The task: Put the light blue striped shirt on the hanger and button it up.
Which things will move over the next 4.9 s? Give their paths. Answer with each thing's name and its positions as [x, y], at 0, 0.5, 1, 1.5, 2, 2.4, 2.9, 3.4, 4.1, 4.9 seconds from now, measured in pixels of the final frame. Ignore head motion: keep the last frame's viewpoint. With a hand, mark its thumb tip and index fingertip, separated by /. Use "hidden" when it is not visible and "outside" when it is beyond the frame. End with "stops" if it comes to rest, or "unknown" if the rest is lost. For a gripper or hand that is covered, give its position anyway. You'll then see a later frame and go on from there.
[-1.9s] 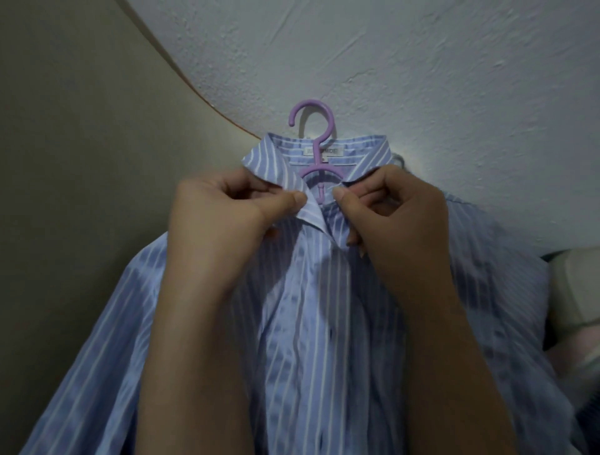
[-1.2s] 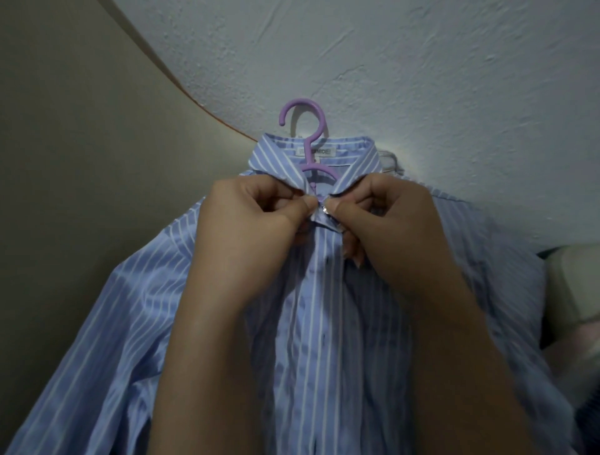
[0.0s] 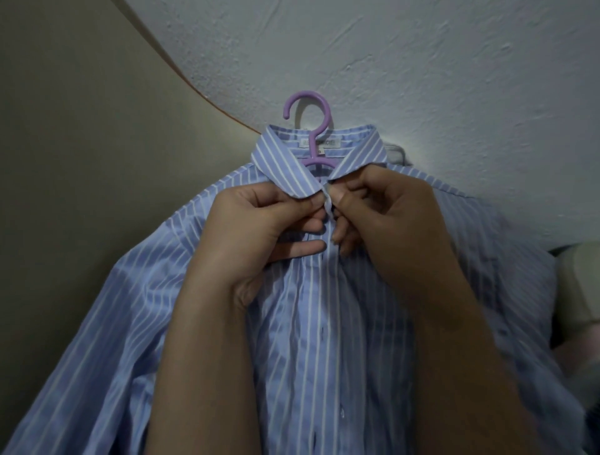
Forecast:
left hand: [324, 202]/[318, 215] [318, 192]/[320, 198] [331, 170]/[301, 209] [314, 192]/[288, 213] [323, 189]/[297, 209] [327, 198]/[298, 209] [328, 200]/[303, 216] [301, 231]/[304, 232] [318, 210]/[320, 214] [311, 185]/[312, 199]
right hand: [335, 190]/[333, 203] [332, 190]/[330, 188] [339, 186]/[342, 210] [327, 182]/[333, 196] [329, 187]/[334, 197] [329, 191]/[335, 203] [338, 197]/[337, 205] [340, 198]/[341, 206] [336, 200]/[339, 210] [329, 189]/[331, 184]

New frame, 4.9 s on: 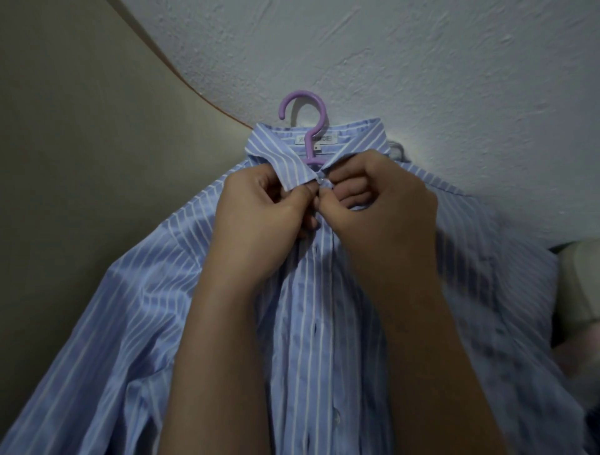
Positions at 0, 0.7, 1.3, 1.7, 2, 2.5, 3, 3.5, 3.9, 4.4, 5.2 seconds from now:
left hand: [308, 183]/[309, 197] [326, 182]/[306, 212] [317, 183]/[313, 198] [369, 267]/[311, 249] [347, 268]/[298, 257] [323, 237]/[301, 252] [313, 252]/[288, 275] [307, 256]/[284, 265] [310, 251]/[284, 271] [297, 252]/[309, 271] [310, 254]/[310, 268]
right hand: [326, 187]/[329, 182] [342, 179]/[332, 179] [341, 177]/[353, 188] [334, 207]/[341, 224] [336, 223]/[333, 230] [324, 197]/[317, 230] [319, 251]/[324, 254] [311, 252]/[326, 263] [308, 246]/[319, 257] [311, 244]/[321, 252] [311, 258]/[316, 256]

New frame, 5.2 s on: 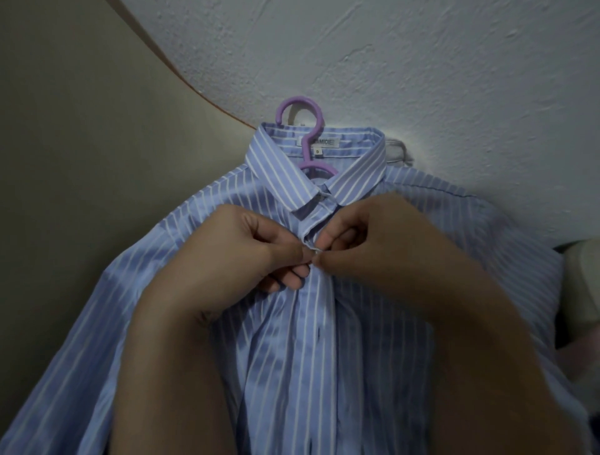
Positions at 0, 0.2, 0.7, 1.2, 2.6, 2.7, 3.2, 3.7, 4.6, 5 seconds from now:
light blue striped shirt: [321, 330] [320, 330] [319, 330] [319, 331] [320, 427] [320, 429] [314, 422] [317, 418] [321, 424] [320, 425]
left hand: [311, 254]/[311, 268] [310, 253]/[308, 267] [318, 252]/[311, 270] [311, 244]/[304, 262] [259, 330]/[265, 333] [272, 329]/[268, 338] [281, 325]/[278, 341] [287, 322]/[281, 322] [296, 333]/[295, 327] [272, 333]/[295, 335]
right hand: [312, 258]/[317, 256] [322, 249]/[322, 259] [315, 242]/[327, 259] [316, 241]/[326, 249] [350, 336]/[336, 340] [326, 335]/[333, 336] [299, 336]/[316, 354] [317, 334]/[320, 341] [315, 329]/[316, 339] [311, 332]/[316, 347]

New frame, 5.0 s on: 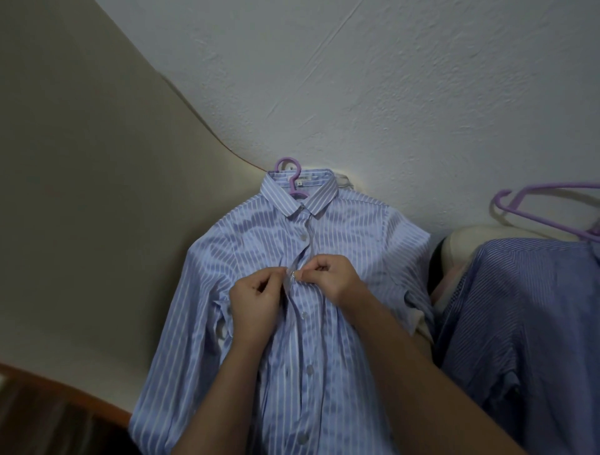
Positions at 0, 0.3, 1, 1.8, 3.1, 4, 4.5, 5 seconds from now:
left hand: [279, 271]/[290, 274] [285, 273]/[291, 271] [295, 275]/[292, 267] [289, 277]/[291, 268] [289, 275]/[286, 292] [283, 277]/[295, 276] [296, 275]/[295, 275] [286, 272]/[294, 274]

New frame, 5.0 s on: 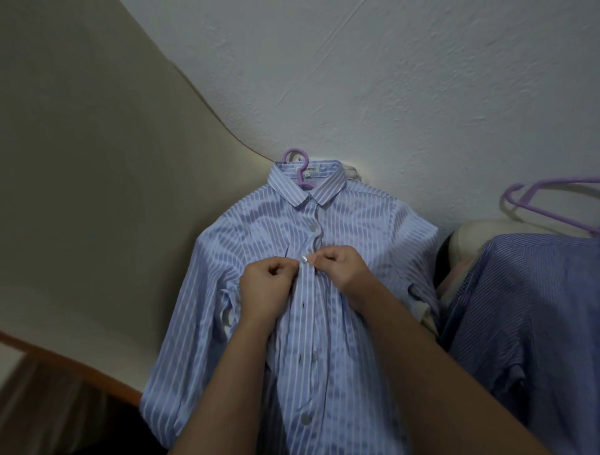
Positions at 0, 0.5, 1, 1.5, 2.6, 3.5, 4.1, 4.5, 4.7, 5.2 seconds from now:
light blue striped shirt: [309, 300] [311, 303] [313, 317] [309, 316] [310, 319] [311, 316] [312, 315] [313, 332] stops
left hand: [292, 263]/[300, 265] [286, 268]/[292, 267] [306, 314]/[301, 322] [293, 319]/[290, 329] [294, 313]/[301, 336] [310, 321]/[304, 324] [302, 312]/[303, 318] [329, 374]/[300, 364] [318, 375]/[293, 376] [306, 366]/[286, 361]
right hand: [303, 255]/[308, 270] [310, 260]/[311, 273] [338, 321]/[327, 320] [302, 307]/[315, 313] [307, 320]/[307, 326] [306, 308]/[315, 326] [318, 319]/[319, 331] [319, 353]/[316, 353] [326, 365]/[319, 370] [328, 371]/[326, 374]

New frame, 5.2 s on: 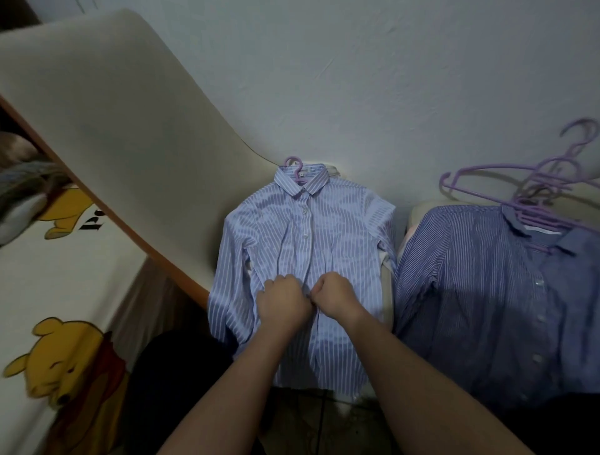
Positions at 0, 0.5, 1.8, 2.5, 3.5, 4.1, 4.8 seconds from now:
left hand: [304, 287]/[291, 288] [284, 289]/[282, 296] [290, 284]/[286, 289] [298, 297]/[294, 307] [308, 290]/[302, 301] [307, 289]/[302, 300] [309, 292]/[299, 297]

